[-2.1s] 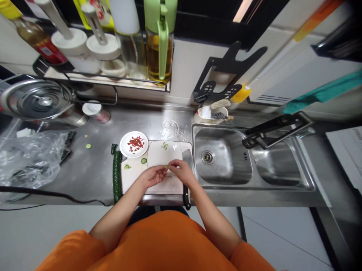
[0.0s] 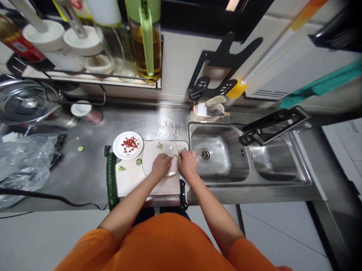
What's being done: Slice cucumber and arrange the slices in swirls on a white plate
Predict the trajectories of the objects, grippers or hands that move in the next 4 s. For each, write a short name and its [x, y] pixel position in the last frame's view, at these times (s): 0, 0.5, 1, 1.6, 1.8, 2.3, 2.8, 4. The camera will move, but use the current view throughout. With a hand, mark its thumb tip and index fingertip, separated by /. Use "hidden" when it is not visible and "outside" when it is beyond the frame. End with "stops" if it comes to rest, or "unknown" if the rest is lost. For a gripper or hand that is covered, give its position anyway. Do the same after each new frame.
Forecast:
left hand: [171, 159]/[171, 160] [171, 160]/[172, 160] [172, 162]/[174, 158] [172, 161]/[174, 157] [172, 161]/[174, 157] [156, 148]/[157, 144] [155, 148]/[157, 146] [157, 146]/[158, 145]
right hand: [180, 155]/[180, 156] [178, 164]/[175, 155] [179, 163]/[175, 155] [177, 162]/[175, 155] [178, 161]/[175, 154] [171, 152]/[167, 149] [164, 148]/[162, 148] [164, 143]/[164, 145]

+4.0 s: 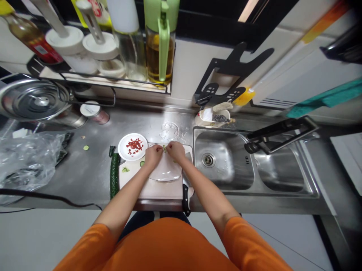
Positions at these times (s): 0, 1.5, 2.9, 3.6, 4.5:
left hand: [161, 149]/[162, 149] [163, 154]/[164, 151] [163, 155]/[164, 150] [141, 166]/[142, 162] [141, 166]/[141, 165]
right hand: [169, 147]/[168, 148] [168, 150]/[167, 150] [170, 154]/[168, 149] [166, 174]/[163, 171] [166, 177]/[163, 175]

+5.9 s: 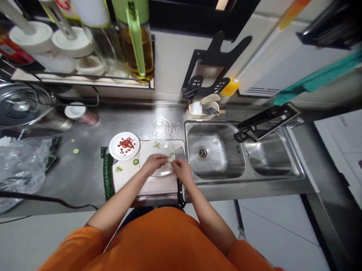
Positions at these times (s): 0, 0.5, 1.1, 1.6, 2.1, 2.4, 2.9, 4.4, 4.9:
left hand: [168, 160]/[168, 158] [167, 153]/[169, 152] [168, 153]/[170, 152] [168, 152]/[170, 152] [168, 152]/[170, 153] [168, 153]/[170, 153] [168, 153]/[170, 153] [136, 162]/[135, 159] [134, 162]/[134, 162]
right hand: [173, 162]/[172, 164] [174, 157]/[174, 160] [175, 156]/[174, 158] [174, 156]/[173, 157] [172, 160]/[171, 159] [172, 160]/[171, 158] [172, 160]/[171, 158] [164, 170]/[162, 170] [163, 171]/[162, 171]

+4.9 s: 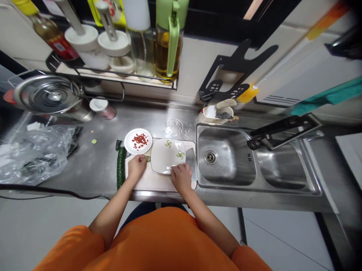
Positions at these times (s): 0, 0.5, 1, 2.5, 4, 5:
thin cucumber slice: [148, 158] [160, 163] [167, 166] stops
left hand: [146, 158]/[146, 158] [160, 163]/[158, 161] [164, 165]/[165, 164] [164, 173]/[169, 168] [159, 171]/[169, 166] [147, 159]/[146, 158]
right hand: [173, 170]/[172, 170] [168, 164]/[166, 163] [170, 164]/[168, 167] [168, 178]/[166, 172] [169, 178]/[167, 173] [170, 179]/[168, 176]

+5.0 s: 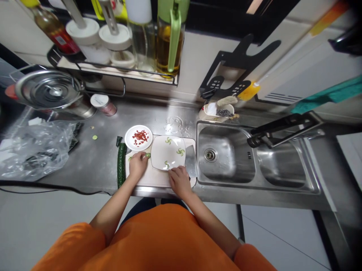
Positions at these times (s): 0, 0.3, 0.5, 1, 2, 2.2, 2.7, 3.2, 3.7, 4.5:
thin cucumber slice: [148, 155] [148, 155] [153, 156] [167, 161] stops
left hand: [147, 155]/[146, 154] [147, 155]/[146, 155] [153, 157]/[151, 156] [167, 161]/[165, 159] [165, 163]/[165, 160] [163, 164]/[163, 161] [163, 164]/[164, 162] [163, 165]/[164, 162] [163, 165]/[164, 163] [165, 168]/[166, 167]
right hand: [170, 175]/[168, 172] [170, 174]/[168, 171] [169, 167]/[167, 165] [169, 160]/[168, 163] [171, 160]/[170, 163] [170, 161]/[169, 163] [170, 160]/[170, 163] [170, 161]/[170, 164] [170, 160]/[170, 163] [172, 166]/[170, 164]

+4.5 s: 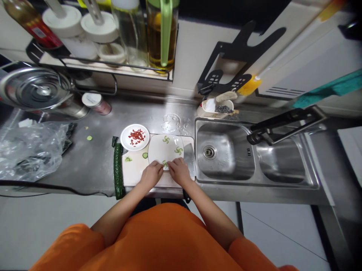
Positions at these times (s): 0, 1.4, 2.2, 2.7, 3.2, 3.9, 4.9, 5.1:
thin cucumber slice: hidden hidden [145, 155] [145, 155] [155, 159] [155, 154] [153, 149] [152, 150]
left hand: [163, 168]/[164, 166] [164, 170]/[166, 164] [144, 156]/[143, 153] [144, 156]/[143, 156] [155, 159]/[153, 157] [152, 153]/[152, 152] [150, 150]/[150, 148] [147, 151]/[149, 147]
right hand: [170, 166]/[168, 164] [170, 167]/[166, 163] [172, 167]/[169, 166] [171, 167]/[169, 167] [158, 157]/[156, 158] [159, 153]/[158, 154] [157, 147]/[157, 148] [159, 150]/[157, 149]

